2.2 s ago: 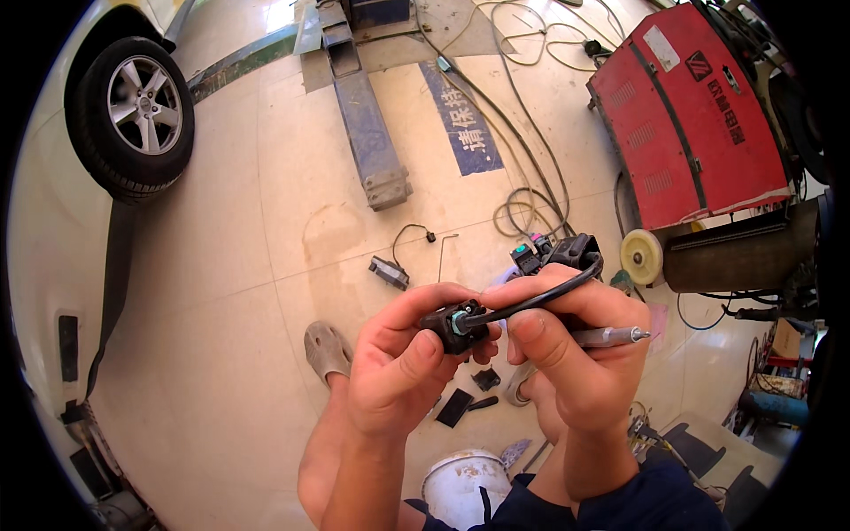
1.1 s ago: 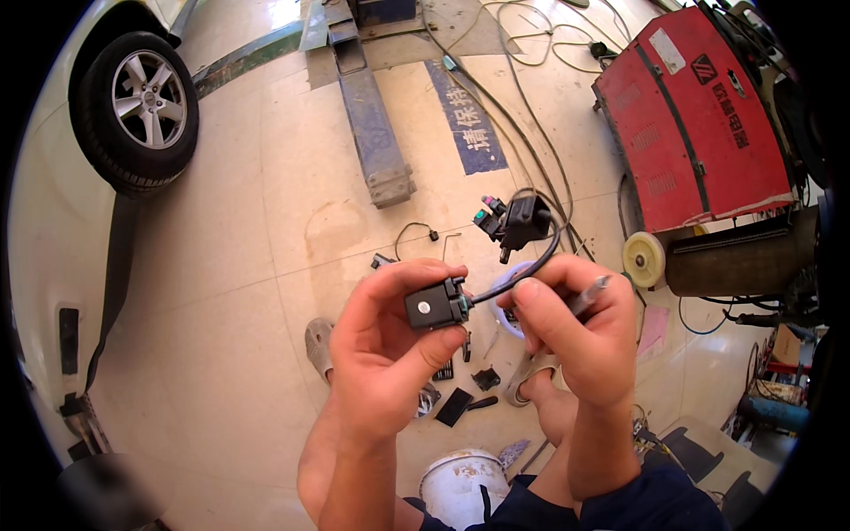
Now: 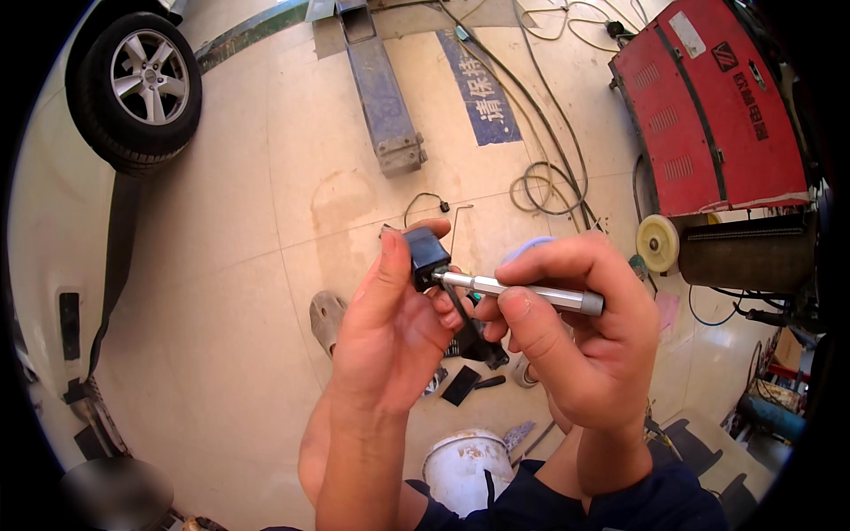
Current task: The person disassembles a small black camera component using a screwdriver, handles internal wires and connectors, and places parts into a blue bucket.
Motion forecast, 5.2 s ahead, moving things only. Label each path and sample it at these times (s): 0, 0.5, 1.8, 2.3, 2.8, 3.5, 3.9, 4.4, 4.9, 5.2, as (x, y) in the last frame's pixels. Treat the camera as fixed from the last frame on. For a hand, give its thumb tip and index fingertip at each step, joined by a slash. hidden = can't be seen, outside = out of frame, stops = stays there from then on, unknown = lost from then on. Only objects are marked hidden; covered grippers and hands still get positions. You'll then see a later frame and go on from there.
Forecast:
small black camera module with cable: (425, 256) (425, 260) (452, 274) (454, 283) (456, 299) (431, 284) (442, 282) (427, 274) (415, 278) (415, 278)
silver precision screwdriver: (521, 292) (533, 280) (542, 286) (536, 291) (532, 299) (494, 309) (494, 307) (487, 293) (476, 291) (474, 289)
left hand: (376, 231)/(435, 237) (388, 240)/(419, 233) (423, 258)/(450, 240) (426, 263)/(456, 251) (432, 267)/(463, 276) (445, 295)/(439, 266) (456, 292)/(456, 263) (450, 276)/(448, 251) (443, 273)/(439, 254) (439, 269)/(438, 253)
right hand: (514, 303)/(518, 272) (551, 264)/(542, 260) (536, 266)/(547, 261) (538, 264)/(550, 244) (524, 285)/(547, 258) (500, 307)/(493, 335) (503, 308)/(512, 341) (495, 299)/(507, 322) (487, 297)/(496, 313) (486, 298)/(494, 307)

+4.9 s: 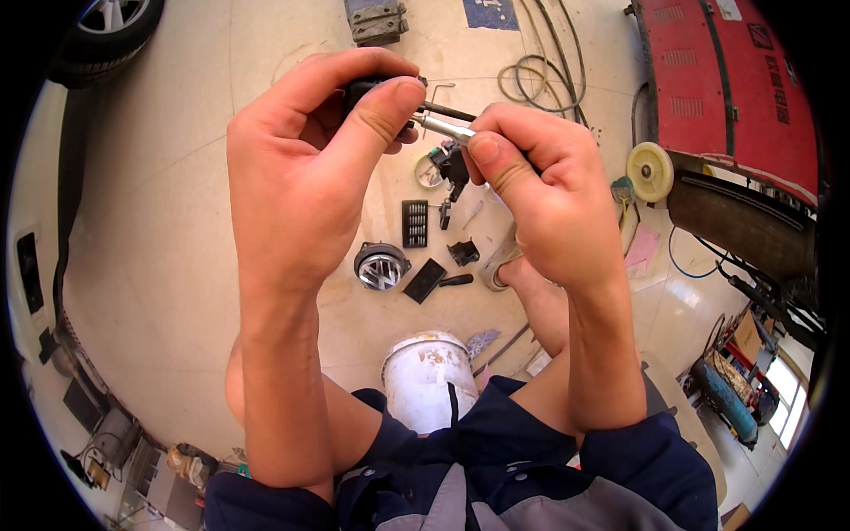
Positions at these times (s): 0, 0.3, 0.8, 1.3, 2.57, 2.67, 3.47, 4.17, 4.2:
small black camera module with cable: (372, 96) (372, 97) (390, 85) (378, 95) (357, 128) (355, 130) (353, 106) (321, 98) (323, 99)
silver precision screwdriver: (461, 134) (458, 132) (462, 137) (445, 170) (396, 156) (391, 155) (408, 142) (425, 137) (414, 135)
left hand: (414, 83)/(412, 69) (410, 78)/(410, 72) (413, 62)/(418, 54) (418, 57)/(392, 123) (369, 79)/(350, 117) (363, 83)/(340, 130) (319, 31)/(332, 126) (266, 20)/(307, 130) (264, 22)/(306, 133)
right hand: (476, 143)/(486, 169) (474, 145)/(484, 161) (488, 130)/(475, 202) (482, 157)/(469, 228) (409, 164)/(411, 221) (406, 167)/(408, 224) (436, 149)/(439, 226) (437, 133)/(435, 154) (437, 139)/(432, 175)

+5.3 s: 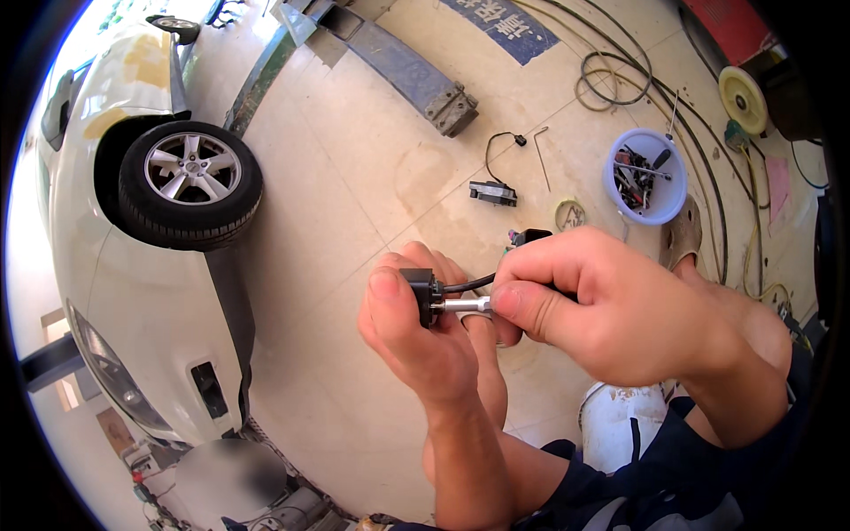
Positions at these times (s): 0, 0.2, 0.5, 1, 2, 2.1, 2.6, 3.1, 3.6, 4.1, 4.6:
small black camera module with cable: (420, 295) (416, 279) (410, 275) (419, 274) (416, 282) (422, 274) (412, 283) (396, 287) (397, 292) (398, 288) (402, 283)
silver precision screwdriver: (481, 305) (480, 285) (502, 268) (504, 264) (476, 291) (482, 281) (466, 286) (474, 288) (493, 278) (502, 258) (508, 262)
left hand: (367, 266)/(418, 306) (359, 255)/(419, 294) (356, 265)/(422, 294) (359, 257)/(424, 295) (361, 249)/(414, 297) (361, 246)/(414, 289) (353, 250)/(411, 289) (327, 264)/(403, 294) (315, 285)/(401, 299) (328, 280)/(418, 296) (342, 273)/(418, 290)
right hand: (503, 301)/(514, 327) (503, 291)/(509, 284) (485, 260)/(500, 242) (489, 263)/(498, 267) (495, 288)/(509, 311) (494, 287)/(506, 284) (497, 288)/(512, 291) (475, 267)/(506, 315) (467, 234)/(493, 274) (497, 194)/(497, 236) (495, 245)/(504, 193)

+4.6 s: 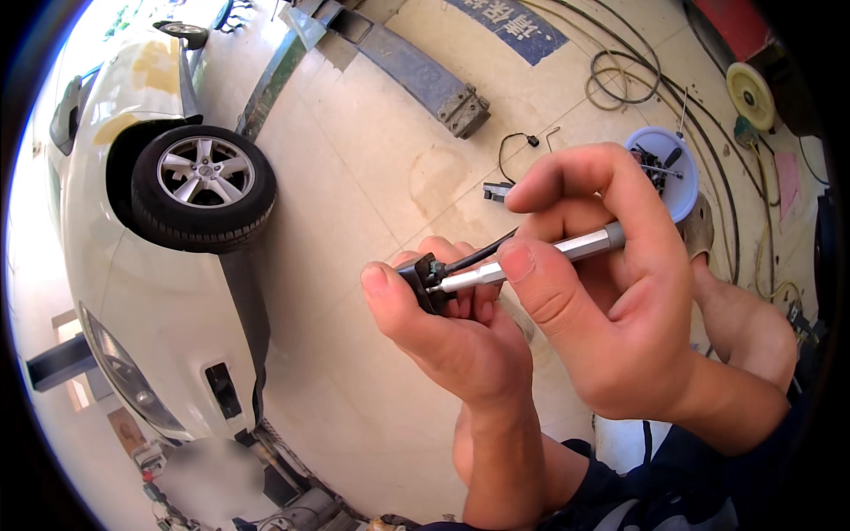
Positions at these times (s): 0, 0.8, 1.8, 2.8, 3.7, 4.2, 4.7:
small black camera module with cable: (424, 283) (422, 282) (417, 281) (420, 273) (476, 248) (480, 248) (437, 263)
silver precision screwdriver: (529, 262) (518, 268) (511, 261) (500, 274) (554, 257) (567, 260) (524, 232)
left hand: (365, 273)/(438, 290) (356, 271)/(431, 295) (357, 270)/(430, 298) (367, 249)/(430, 284) (444, 211)/(488, 265) (444, 210)/(483, 265) (449, 217)/(472, 278)
right hand: (517, 245)/(524, 196) (528, 234)/(504, 214) (543, 237)/(502, 205) (510, 287)/(493, 272) (527, 260)/(524, 239) (527, 257)/(525, 245) (502, 250)/(503, 250)

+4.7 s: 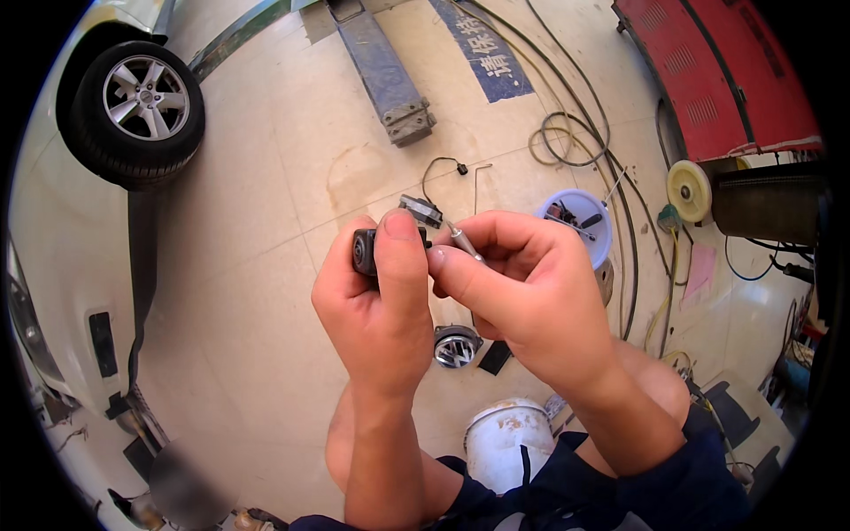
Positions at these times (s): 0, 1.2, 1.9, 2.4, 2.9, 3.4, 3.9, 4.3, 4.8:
small black camera module with cable: (375, 252) (371, 243) (349, 275) (311, 258) (335, 253) (331, 253) (323, 263) (325, 261) (336, 285)
silver precision screwdriver: (465, 244) (516, 249) (504, 265) (518, 242) (523, 327) (437, 332) (438, 336) (441, 329) (434, 308)
left hand: (402, 211)/(402, 276) (352, 202)/(368, 264) (301, 232)/(326, 289) (278, 224)/(309, 279) (292, 210)/(344, 296) (288, 213)/(345, 291) (272, 221)/(340, 301) (270, 222)/(341, 299) (259, 256)/(344, 307)
right hand: (443, 256)/(438, 257) (479, 275)/(475, 274) (492, 266)/(495, 269) (517, 254)/(508, 246) (505, 347)/(512, 306) (420, 331)/(435, 309) (410, 330)/(428, 303) (414, 327)/(433, 301) (455, 266)/(457, 361)

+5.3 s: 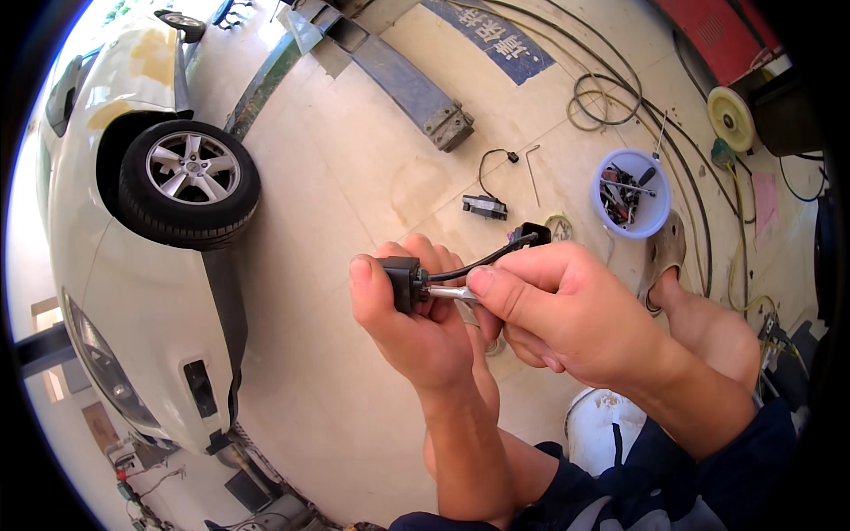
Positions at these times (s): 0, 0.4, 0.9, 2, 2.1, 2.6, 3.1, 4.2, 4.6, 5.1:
small black camera module with cable: (402, 283) (456, 281) (435, 286) (427, 270) (426, 268) (422, 256) (423, 252) (414, 275) (394, 288) (407, 273)
silver precision screwdriver: (465, 293) (504, 290) (498, 306) (470, 284) (469, 282) (470, 270) (472, 262) (507, 282) (468, 291) (464, 282)
left hand: (344, 261)/(407, 302) (399, 244)/(436, 294) (379, 248)/(420, 300) (385, 244)/(426, 275) (382, 241)/(426, 273) (384, 236)/(431, 266) (386, 234)/(430, 271) (371, 264)/(435, 277) (345, 274)/(410, 305) (363, 256)/(418, 285)
right hand: (479, 281)/(488, 333) (517, 277)/(514, 332) (506, 296)/(509, 343) (497, 292)/(505, 319) (498, 293)/(505, 314) (505, 297)/(511, 293) (509, 281)/(507, 273) (475, 288)/(491, 283) (485, 286)/(495, 295) (482, 295)/(499, 293)

